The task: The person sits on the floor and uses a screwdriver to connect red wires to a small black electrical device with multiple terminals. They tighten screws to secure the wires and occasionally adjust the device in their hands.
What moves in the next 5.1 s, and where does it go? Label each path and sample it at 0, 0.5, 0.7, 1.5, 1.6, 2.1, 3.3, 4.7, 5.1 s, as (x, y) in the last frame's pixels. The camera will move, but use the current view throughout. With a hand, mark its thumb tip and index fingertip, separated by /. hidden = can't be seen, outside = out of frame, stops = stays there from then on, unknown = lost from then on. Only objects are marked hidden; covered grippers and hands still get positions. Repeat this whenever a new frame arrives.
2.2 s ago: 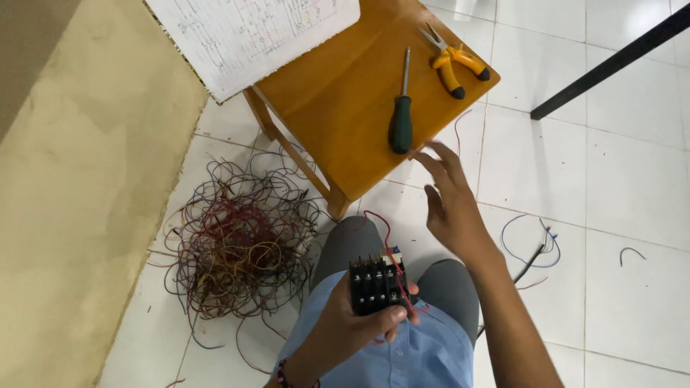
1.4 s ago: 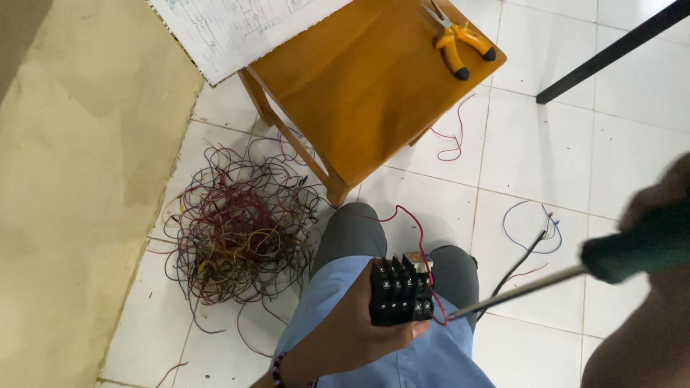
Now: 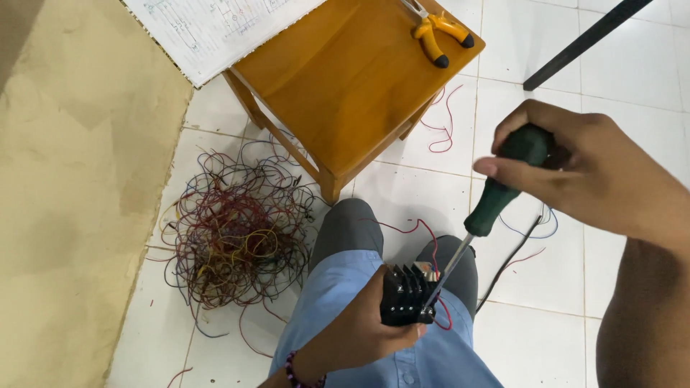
green-handled screwdriver: (487, 210) (489, 212) (496, 226) (498, 220) (505, 225) (634, 225) (459, 339) (474, 320) (475, 321)
black electrical device with terminals: (409, 294) (408, 293) (408, 289) (411, 290) (413, 290) (404, 275) (398, 258) (416, 269) (414, 270)
red wire: hidden hidden hidden hidden hidden hidden (437, 307) (449, 286) (448, 286)
left hand: (425, 323)/(424, 277) (425, 322)/(425, 272) (424, 316)/(423, 270) (426, 318)/(425, 270) (428, 319)/(428, 269) (419, 296)/(424, 257) (417, 262)/(412, 249) (429, 288)/(419, 243) (428, 291)/(419, 257)
right hand: (481, 168)/(501, 160) (508, 191)/(498, 167) (528, 209)/(516, 193) (521, 207)/(506, 187) (545, 222)/(497, 189) outside (459, 296)/(449, 283) (445, 290)/(447, 292) (444, 293)/(446, 294)

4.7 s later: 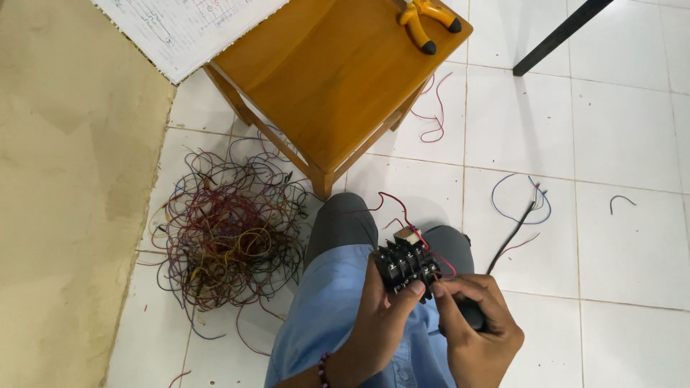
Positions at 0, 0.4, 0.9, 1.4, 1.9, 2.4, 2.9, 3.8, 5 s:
green-handled screwdriver: (466, 315) (467, 316) (468, 322) (465, 323) (463, 323) (462, 321) (462, 321) (497, 293) (505, 293)
black electrical device with terminals: (406, 265) (405, 266) (403, 267) (405, 271) (407, 275) (408, 275) (408, 274) (446, 237) (461, 240)
red wire: (440, 280) (439, 280) (438, 281) (442, 285) (440, 285) (439, 282) (437, 281) (474, 246) (481, 251)
left hand: (420, 283)/(409, 238) (419, 287)/(409, 252) (418, 288)/(410, 262) (420, 292)/(413, 259) (420, 298)/(407, 257) (422, 296)/(408, 258) (419, 296)/(406, 253) (455, 261)/(439, 213) (466, 262)/(468, 227)
right hand: (437, 285)/(438, 287) (435, 288)/(437, 289) (432, 292)/(434, 291) (435, 295)/(439, 295) (436, 294)/(437, 294) (438, 289)/(436, 293) (432, 290)/(434, 291) (476, 250)/(479, 254) (479, 252)/(483, 256)

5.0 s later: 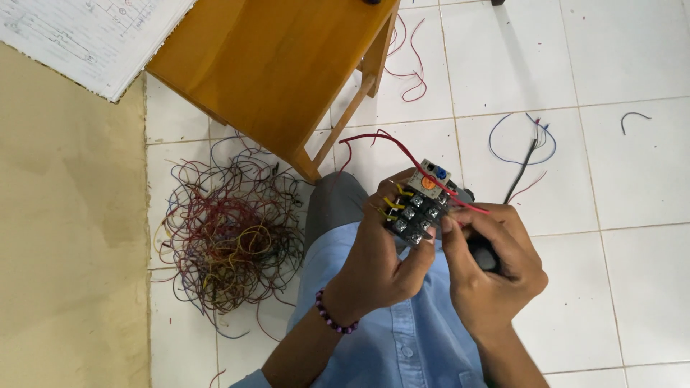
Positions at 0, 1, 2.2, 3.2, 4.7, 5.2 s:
green-handled screwdriver: (480, 253) (479, 261) (477, 266) (448, 280) (611, 281) (584, 245)
black electrical device with terminals: (419, 207) (418, 214) (412, 209) (402, 205) (407, 221) (417, 233)
red wire: (448, 213) (447, 217) (443, 223) (435, 240) (426, 244) hidden
left hand: (429, 230)/(425, 191) (425, 242)/(419, 201) (418, 241)/(404, 188) (431, 240)/(404, 188) (432, 249)/(412, 205) (433, 260)/(420, 222)
right hand: (448, 215)/(452, 218) (451, 220)/(451, 222) (448, 226)/(471, 240) (435, 223)/(474, 223) (689, 209)/outside unknown

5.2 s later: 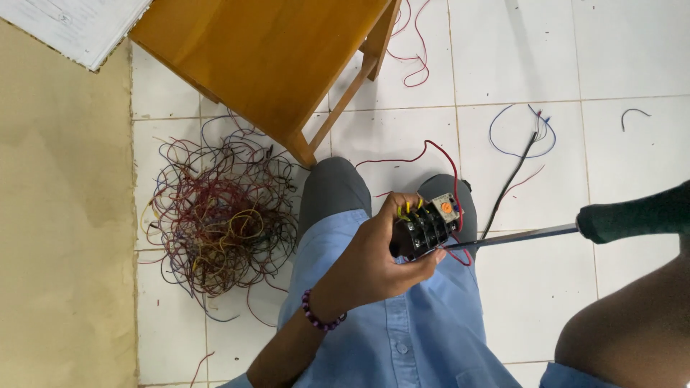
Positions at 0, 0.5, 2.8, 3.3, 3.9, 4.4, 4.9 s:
green-handled screwdriver: (599, 246) (576, 213) (556, 190) (533, 182) (537, 178) (540, 191) (529, 182)
black electrical device with terminals: (424, 227) (422, 227) (408, 221) (403, 214) stops
left hand: (440, 256)/(427, 215) (441, 256)/(426, 216) (425, 245)/(414, 217) (421, 239)/(408, 205) (423, 238)/(409, 201) (423, 236)/(407, 202) (419, 232)/(404, 201)

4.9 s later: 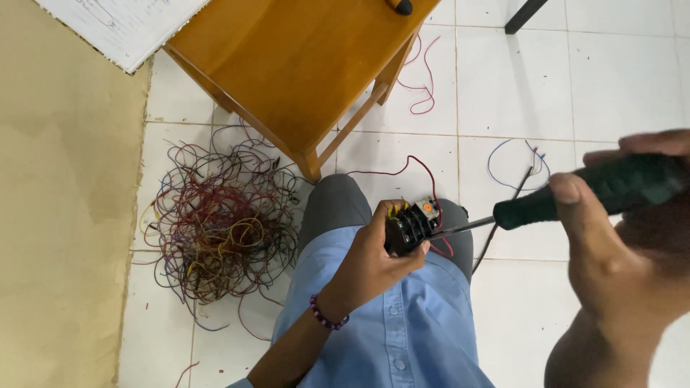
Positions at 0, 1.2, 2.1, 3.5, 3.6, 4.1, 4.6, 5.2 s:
green-handled screwdriver: (535, 207) (563, 235) (551, 239) (553, 237) (551, 238) (548, 237) (587, 294) (456, 272)
black electrical device with terminals: (411, 226) (430, 250) (431, 243) (432, 239) (431, 239) (429, 240) (388, 195) (386, 200)
red wire: hidden (417, 298) hidden hidden hidden hidden (406, 241) (416, 242)
left hand: (426, 248)/(413, 218) (441, 275)/(439, 242) (442, 268)/(434, 234) (441, 265)/(431, 229) (441, 265)/(430, 230) (439, 265)/(432, 231) (391, 210)/(395, 175) (404, 233)/(397, 184)
right hand: (563, 172)/(621, 146) (642, 245)/(635, 197) (634, 192)/(641, 215) (626, 177)/(636, 233) (625, 174)/(640, 238) (623, 172)/(617, 231) (534, 273)/(518, 256) (413, 252)/(422, 252)

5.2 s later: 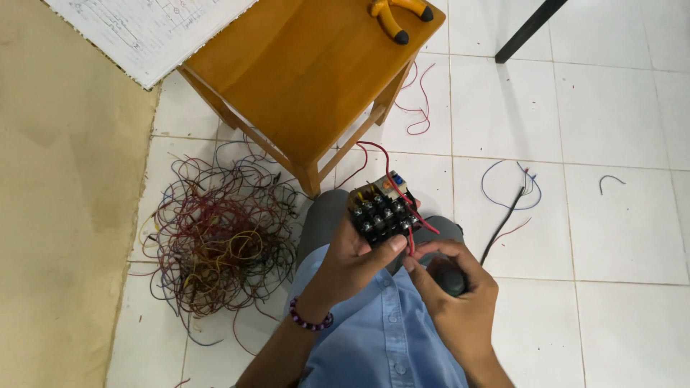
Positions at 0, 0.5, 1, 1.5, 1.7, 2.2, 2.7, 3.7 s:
green-handled screwdriver: (448, 279) (465, 283) (521, 318) (560, 326) (586, 316) (499, 292) (443, 274) (442, 224)
black electrical device with terminals: (383, 209) (375, 207) (378, 211) (388, 224) (381, 217) (410, 256) (403, 262) (406, 221)
red wire: (411, 250) (431, 265) (469, 290) (505, 296) (526, 281) (433, 273) hidden hidden
left hand: (399, 240)/(394, 195) (389, 229)/(387, 197) (390, 238)/(389, 210) (400, 255)/(401, 217) (396, 246)/(397, 211) (409, 279)/(410, 238) (386, 282)/(392, 240) (230, 227)/(231, 217)
right hand: (408, 259)/(416, 260) (431, 266)/(432, 272) (476, 298)/(476, 304) (511, 297)/(517, 311) (532, 286)/(538, 301) (463, 284)/(457, 254) (405, 275)/(424, 249) (402, 229)/(430, 213)

